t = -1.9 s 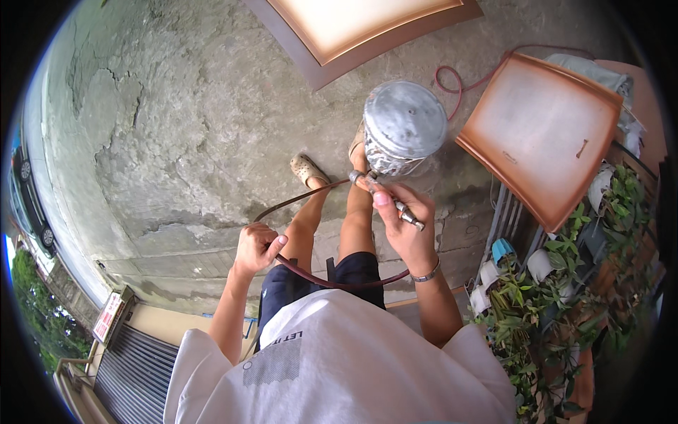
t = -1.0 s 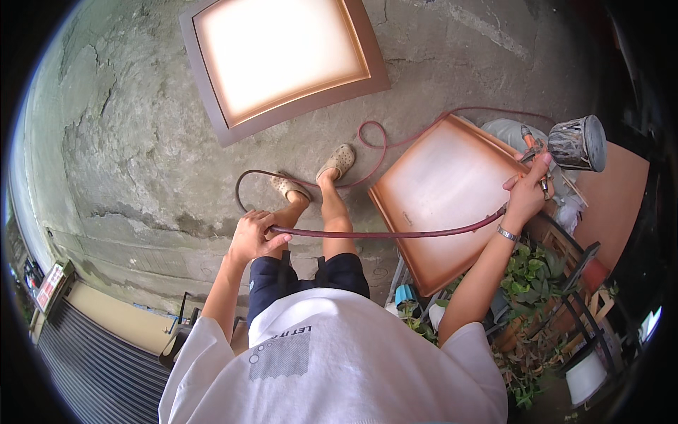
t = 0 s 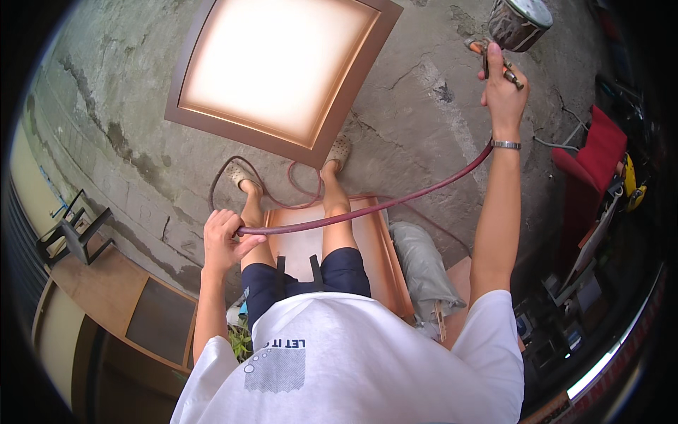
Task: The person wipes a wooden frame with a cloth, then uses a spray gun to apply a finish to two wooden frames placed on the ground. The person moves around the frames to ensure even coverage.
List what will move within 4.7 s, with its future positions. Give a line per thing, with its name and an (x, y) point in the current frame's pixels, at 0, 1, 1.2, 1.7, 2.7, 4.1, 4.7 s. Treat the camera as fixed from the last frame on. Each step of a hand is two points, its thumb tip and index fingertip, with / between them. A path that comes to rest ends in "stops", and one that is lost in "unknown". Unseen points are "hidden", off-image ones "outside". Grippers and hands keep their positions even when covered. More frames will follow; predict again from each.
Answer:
metal spray gun with paint cup: (506, 42) (404, 211) (424, 173) (529, 9) outside (491, 21) (454, 137)
long red air hose: (254, 231) (259, 283) (268, 286) (269, 242) (258, 260) (266, 258) (252, 271)
left hand: (267, 240)/(236, 234) (255, 262)/(230, 265) (265, 268)/(239, 270) (272, 245)/(253, 250) (248, 256)/(234, 262) (256, 251)/(236, 261) (240, 247)/(226, 260)
right hand: (490, 46)/(478, 55) (395, 235)/(396, 231) (410, 200)/(408, 200) (513, 7)/(501, 25) (463, 2)/(461, 18) (476, 17)/(462, 24) (442, 154)/(432, 153)

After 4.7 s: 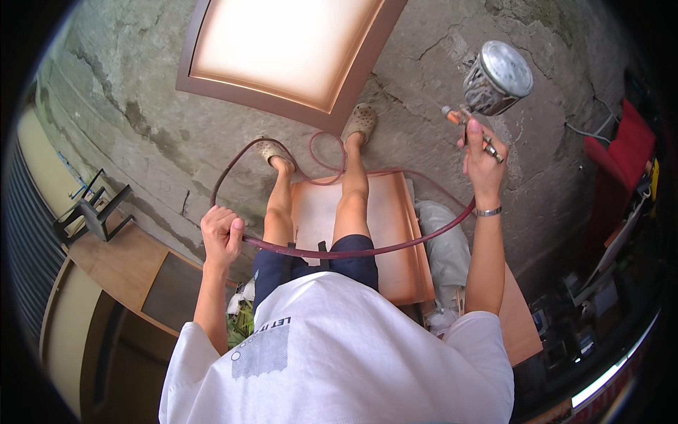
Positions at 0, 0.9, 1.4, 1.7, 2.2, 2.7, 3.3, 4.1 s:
metal spray gun with paint cup: (485, 102) outside hidden hidden hidden hidden hidden hidden
long red air hose: (256, 243) (275, 214) (272, 195) (298, 207) (368, 205) (495, 154) (522, 90) (547, 141)
left hand: (244, 216)/(230, 231) (285, 221)/(257, 226) (262, 188)/(249, 194) (292, 204)/(277, 210) (355, 205)/(343, 212) (474, 137)/(473, 166) (503, 76)/(506, 113) (524, 125)/(524, 160)
right hand: (471, 120)/(461, 120) outside/(522, 2) unknown

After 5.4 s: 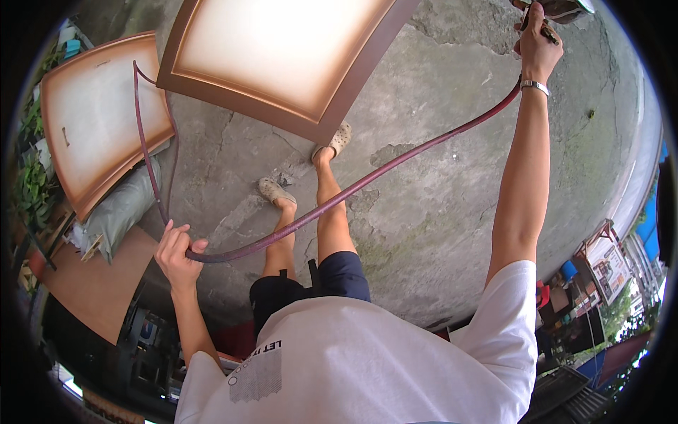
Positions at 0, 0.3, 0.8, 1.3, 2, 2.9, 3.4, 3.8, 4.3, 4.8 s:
metal spray gun with paint cup: (548, 14) (531, 48) (420, 199) (521, 53) (501, 50) (463, 76) (551, 15) (459, 135) (434, 179) (563, 24)
long red air hose: (210, 259) (201, 264) (191, 282) (203, 271) (200, 272) (200, 282) (208, 264) (194, 281) (198, 285) (217, 259)
left hand: (209, 237)/(186, 247) (197, 237)/(180, 246) (191, 256)/(173, 260) (201, 251)/(180, 257) (195, 248)/(179, 257) (197, 259)/(179, 263) (207, 246)/(186, 257) (190, 257)/(173, 263) (198, 263)/(178, 265) (218, 239)/(192, 253)
right hand: (539, 6)/(522, 6) (515, 50)/(498, 77) (402, 223)/(402, 227) (505, 56)/(491, 81) (484, 62)/(474, 82) (443, 95)/(440, 112) (538, 11)/(517, 20) (443, 156)/(431, 160) (417, 200)/(416, 204) (550, 18)/(529, 24)

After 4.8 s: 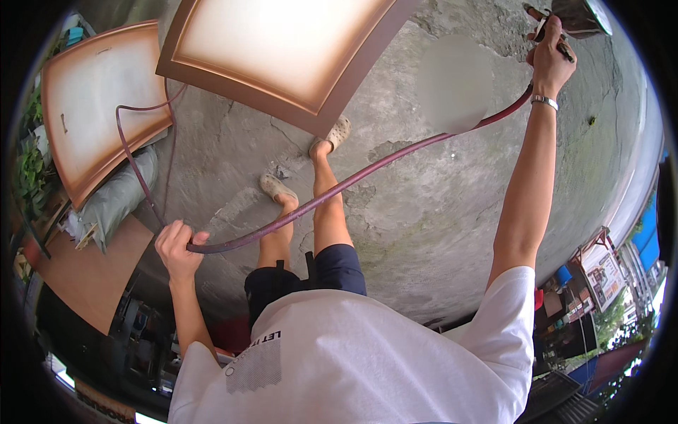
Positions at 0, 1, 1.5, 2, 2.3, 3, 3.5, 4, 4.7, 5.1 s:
metal spray gun with paint cup: (567, 25) (593, 264) hidden hidden hidden hidden hidden hidden hidden hidden
long red air hose: (210, 249) (339, 270) (426, 230) (466, 189) (474, 185) (468, 131) (487, 162) (504, 181) (478, 140) (484, 153)
left hand: (212, 228)/(185, 242) (327, 269)/(322, 276) (417, 231)/(412, 241) (453, 181)/(447, 193) (455, 175)/(451, 185) (451, 138)/(455, 143) (458, 162)/(462, 174) (471, 174)/(476, 186) (457, 145)/(460, 152) (456, 155)/(461, 163)
right hand: (554, 19)/(532, 24) (573, 283)/(557, 257) (661, 216)/(648, 189) unknown

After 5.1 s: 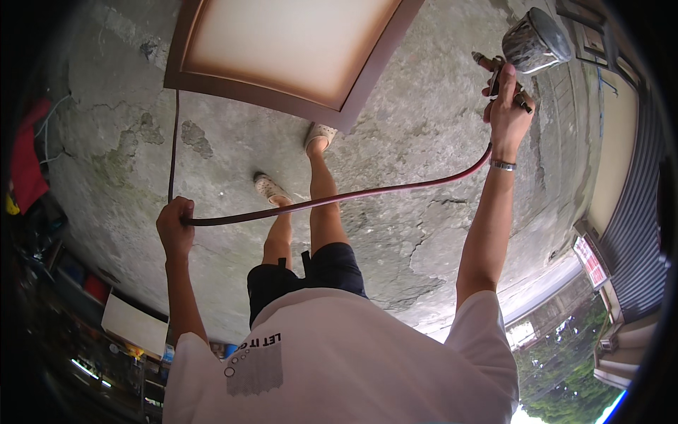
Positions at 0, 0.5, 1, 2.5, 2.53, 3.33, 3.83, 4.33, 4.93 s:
metal spray gun with paint cup: (520, 60) (435, 185) (501, 89) (504, 92) (514, 75) (468, 120) (432, 168) (585, 25) (537, 74)
long red air hose: (204, 222) (195, 243) (201, 227) (196, 233) (197, 231) (190, 240) (191, 249) (199, 209) (130, 174)
left hand: (190, 201)/(187, 208) (183, 213)/(179, 221) (187, 204)/(183, 210) (182, 212)/(179, 215) (182, 211)/(179, 214) (175, 219)/(175, 219) (184, 221)/(177, 228) (189, 198)/(185, 206) (116, 165)/(117, 171)
right hand: (507, 63)/(489, 73) (416, 205)/(411, 204) (486, 97)/(473, 108) (486, 103)/(471, 118) (497, 86)/(479, 100) (450, 136)/(440, 148) (419, 182)/(420, 193) (568, 15)/(542, 25) (522, 62)/(496, 62)

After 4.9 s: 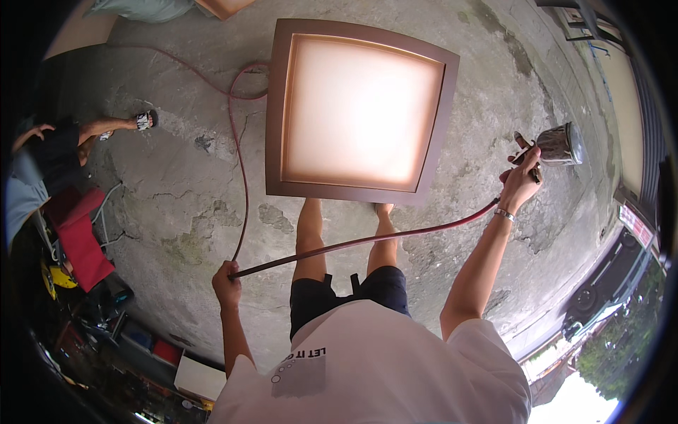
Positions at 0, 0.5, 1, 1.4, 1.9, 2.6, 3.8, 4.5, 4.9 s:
metal spray gun with paint cup: (545, 151) (335, 45) (467, 51) (517, 208) (438, 320) (373, 355) (290, 281) (288, 281) (321, 271)
long red air hose: (249, 271) (176, 267) (193, 248) (209, 233) (187, 229) (157, 242) (140, 270) (160, 277) (166, 276)
left hand: (233, 266)/(234, 270) (163, 253)/(164, 255) (181, 242)/(182, 243) (202, 233)/(200, 231) (183, 219)/(174, 222) (156, 240)/(150, 238) (144, 260)/(132, 261) (162, 262)/(151, 264) (168, 263)/(158, 263)
right hand: (534, 148)/(517, 146) (310, 62)/(313, 82) (450, 46)/(437, 69) (516, 195)/(501, 187) (434, 318)/(426, 302) (368, 353)/(366, 337) (272, 292)/(271, 288) (268, 290)/(271, 287) (304, 281)/(304, 279)

